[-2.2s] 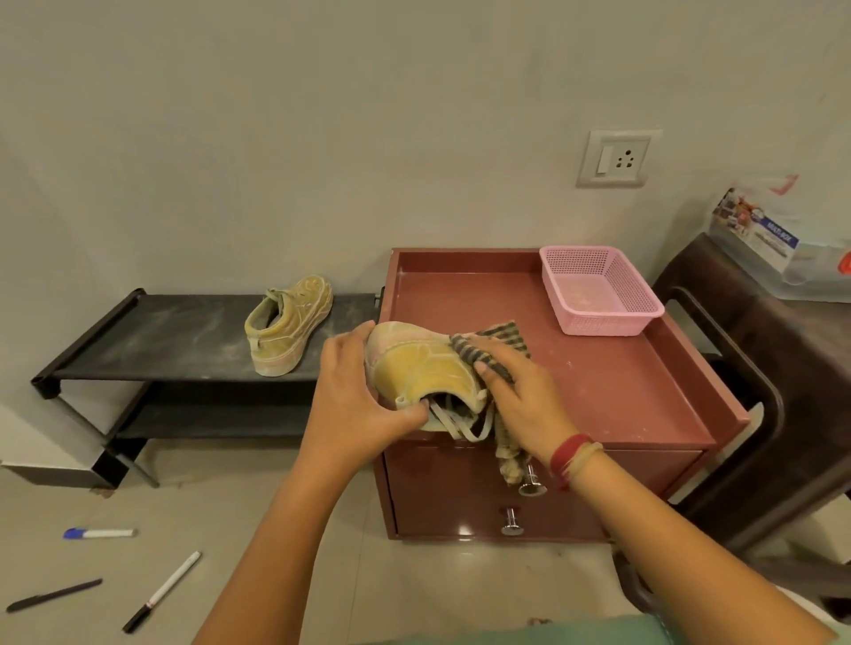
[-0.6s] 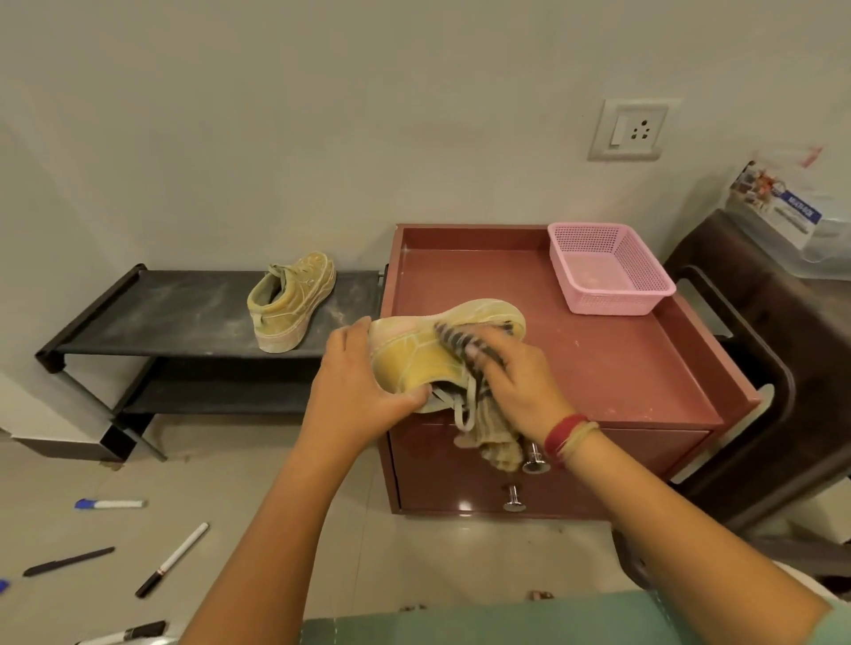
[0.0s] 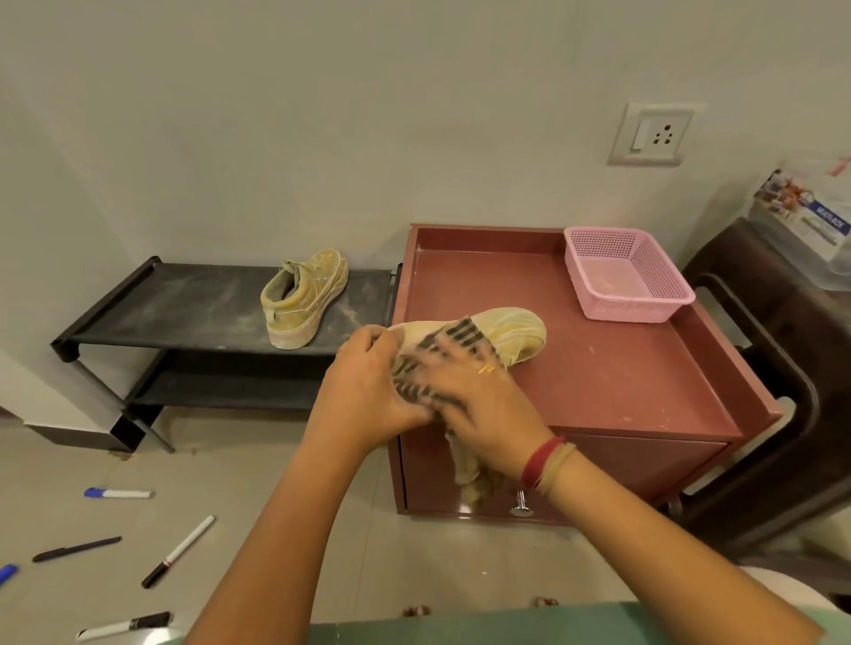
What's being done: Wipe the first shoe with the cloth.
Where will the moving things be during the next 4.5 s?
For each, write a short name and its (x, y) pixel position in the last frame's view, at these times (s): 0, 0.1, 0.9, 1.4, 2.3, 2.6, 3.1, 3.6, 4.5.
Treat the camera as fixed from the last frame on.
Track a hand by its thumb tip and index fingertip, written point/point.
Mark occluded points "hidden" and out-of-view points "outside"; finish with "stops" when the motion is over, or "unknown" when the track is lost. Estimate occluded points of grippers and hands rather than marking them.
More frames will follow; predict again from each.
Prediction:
yellow sneaker: (459, 348) (451, 357) stops
striped cloth: (449, 379) (477, 370) (497, 370) (473, 354) (483, 381) (494, 386) (500, 389) (511, 375) (478, 352)
left hand: (440, 400)/(405, 336) (451, 403)/(408, 332) (450, 402)/(404, 338) (448, 398)/(404, 324) (458, 372)/(415, 320) (461, 376)/(416, 320) (460, 379)/(415, 321) (461, 373)/(412, 321) (468, 386)/(409, 299)
right hand: (424, 389)/(397, 369) (453, 347)/(435, 322) (472, 342)/(455, 329) (443, 359)/(420, 335) (466, 379)/(449, 348) (479, 371)/(464, 342) (476, 382)/(457, 353) (499, 351)/(490, 326) (449, 351)/(430, 335)

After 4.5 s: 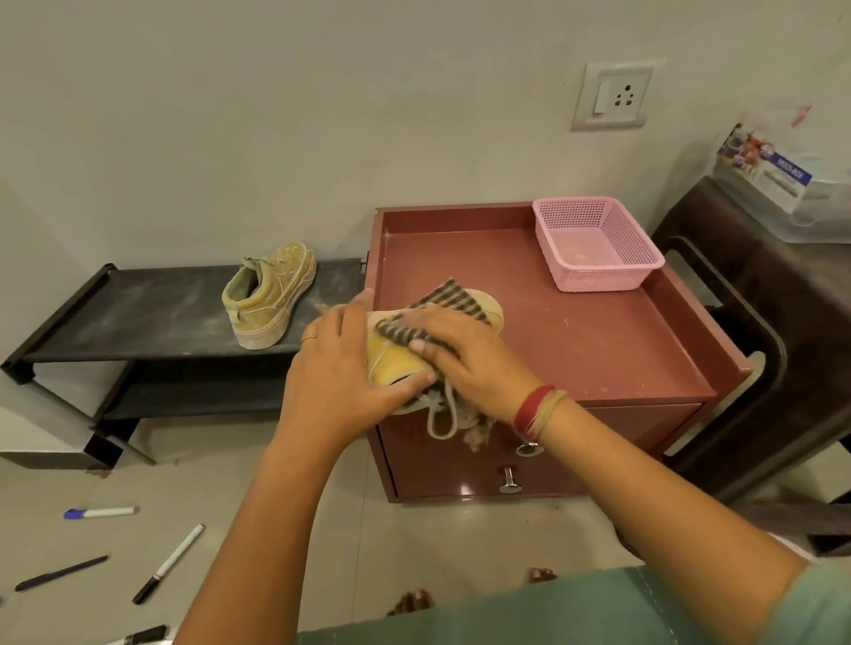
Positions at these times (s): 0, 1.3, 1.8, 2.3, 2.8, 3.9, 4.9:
striped cloth: (445, 335) (468, 350) (476, 364) (512, 370) (469, 340) (478, 344) (486, 358)
left hand: (436, 372)/(369, 287) (453, 373)/(398, 324) (455, 356)/(396, 311) (447, 358)/(397, 310) (444, 363)/(398, 309) (453, 366)/(376, 283) (446, 346)/(389, 316)
right hand: (415, 337)/(395, 322) (448, 355)/(430, 327) (460, 359)/(443, 331) (514, 305)/(502, 297) (436, 326)/(429, 294) (443, 318)/(434, 297) (475, 305)/(480, 276)

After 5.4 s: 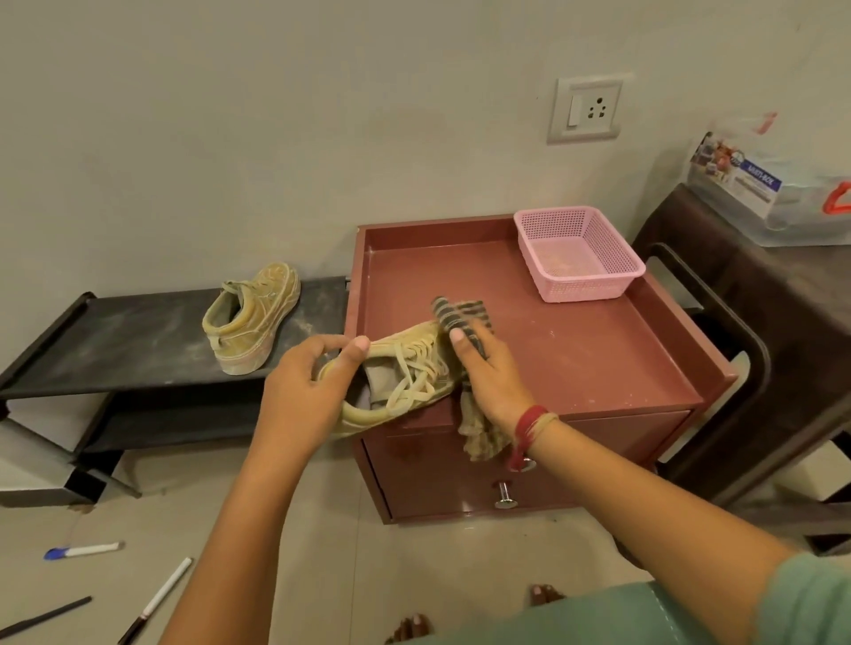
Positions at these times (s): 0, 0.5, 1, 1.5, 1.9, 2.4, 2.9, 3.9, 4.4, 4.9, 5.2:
yellow sneaker: (395, 375) (389, 367) (392, 369) (388, 368) (390, 363) (406, 345) (478, 310) (476, 322) (455, 320) (446, 325) (446, 331)
striped cloth: (472, 370) (475, 381) (493, 392) (473, 381) (480, 386) (507, 316) (530, 289) (525, 318) (494, 318) (480, 313) (472, 304)
left hand: (361, 337)/(361, 343) (381, 388)/(318, 303) (377, 386)/(346, 311) (369, 388)/(352, 325) (356, 338)/(327, 295) (392, 353)/(324, 290) (513, 367)/(437, 247) (503, 372)/(434, 270) (480, 367)/(408, 268) (476, 366)/(406, 268) (470, 376)/(406, 274)
right hand: (446, 328)/(443, 307) (465, 320)/(466, 306) (475, 336)/(467, 324) (437, 358)/(431, 324) (459, 360)/(452, 326) (519, 269)/(504, 261) (522, 257)/(511, 210) (493, 283)/(475, 249) (464, 289)/(442, 257) (469, 297)/(449, 276) (436, 315)/(413, 273)

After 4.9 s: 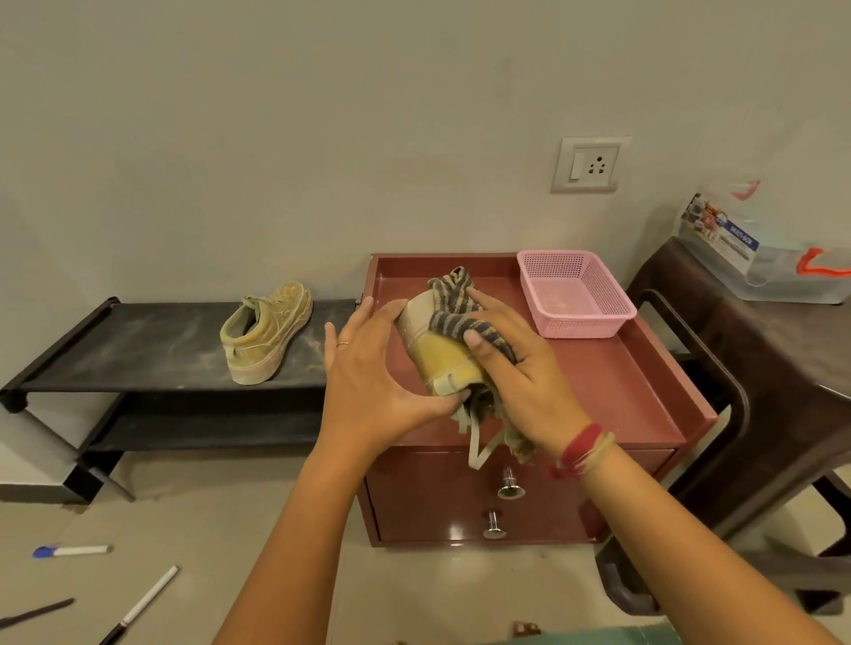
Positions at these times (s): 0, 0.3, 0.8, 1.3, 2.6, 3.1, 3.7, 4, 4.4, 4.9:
yellow sneaker: (445, 350) (444, 355) (430, 359) (415, 378) (428, 387) (426, 389) (417, 398) (415, 399) stops
striped cloth: (476, 340) (469, 332) (471, 345) (488, 370) (482, 380) (464, 384) (486, 381) (468, 379) (478, 397) (448, 379)
left hand: (469, 388)/(413, 296) (463, 396)/(413, 302) (444, 395)/(389, 313) (415, 418)/(364, 313) (434, 432)/(387, 330) (425, 434)/(382, 338) (392, 440)/(374, 344) (414, 443)/(376, 353) (404, 435)/(367, 354) (395, 440)/(386, 364)
right hand: (467, 326)/(451, 306) (437, 339)/(420, 301) (441, 325)/(429, 294) (467, 332)/(461, 314) (450, 354)/(447, 333) (432, 377)/(421, 348) (452, 361)/(447, 339) (440, 372)/(433, 346) (468, 353)/(467, 331) (421, 379)/(412, 353)

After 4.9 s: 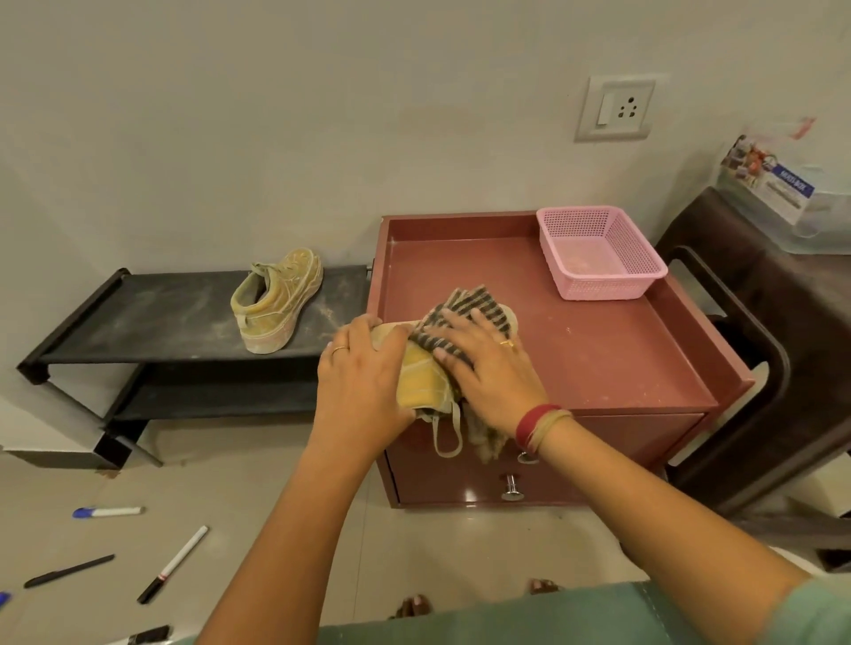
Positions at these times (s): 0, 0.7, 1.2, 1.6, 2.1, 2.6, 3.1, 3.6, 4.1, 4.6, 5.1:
yellow sneaker: (428, 363) (436, 355) (433, 356) (433, 352) (429, 353) (425, 357) (427, 352) (429, 353) (418, 360) (405, 358) (421, 355)
striped cloth: (468, 343) (537, 353) (498, 348) (508, 358) (502, 352) (490, 344) (511, 361) (508, 359) (519, 317) (421, 342) (520, 371)
left hand: (415, 407)/(403, 329) (417, 400)/(401, 318) (428, 408)/(402, 325) (413, 398)/(398, 318) (408, 398)/(397, 317) (427, 405)/(397, 318) (421, 404)/(399, 317) (419, 404)/(399, 317) (394, 425)/(343, 297) (380, 411)/(331, 283) (392, 407)/(362, 301)
right hand: (440, 344)/(429, 318) (550, 291)/(535, 293) (464, 335)/(456, 302) (490, 319)/(485, 294) (475, 329)/(470, 300) (446, 335)/(440, 305) (484, 322)/(491, 289) (487, 321)/(491, 289) (511, 272)/(510, 257) (364, 366)/(353, 319) (515, 324)/(503, 326)

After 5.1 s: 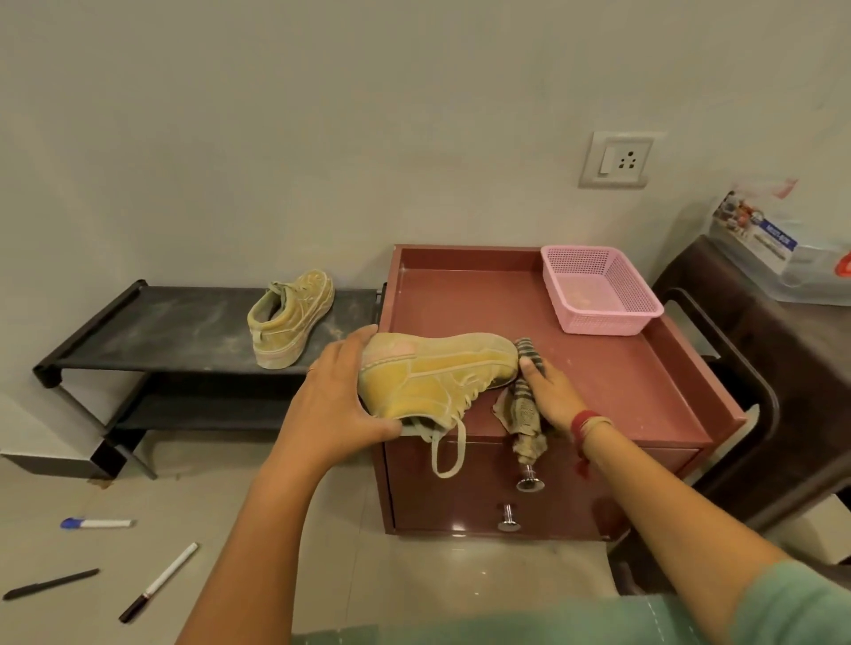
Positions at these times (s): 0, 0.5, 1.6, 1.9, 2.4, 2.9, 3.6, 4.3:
yellow sneaker: (432, 378) (417, 376) (426, 375) (428, 376) (432, 378) (435, 365) (459, 327) (497, 318)
striped cloth: (523, 399) (457, 359) (506, 377) (523, 391) (530, 381) (506, 378) (602, 350) (582, 360)
left hand: (402, 425)/(379, 324) (401, 423)/(371, 328) (403, 416)/(376, 317) (395, 426)/(373, 331) (404, 430)/(375, 340) (397, 396)/(376, 329) (478, 340)/(446, 277) (536, 358)/(496, 275)
right hand: (519, 353)/(507, 354) (418, 368)/(413, 326) (478, 354)/(488, 323) (520, 345)/(509, 349) (529, 340)/(533, 324) (478, 368)/(476, 334) (633, 293)/(617, 284) (565, 312)/(540, 283)

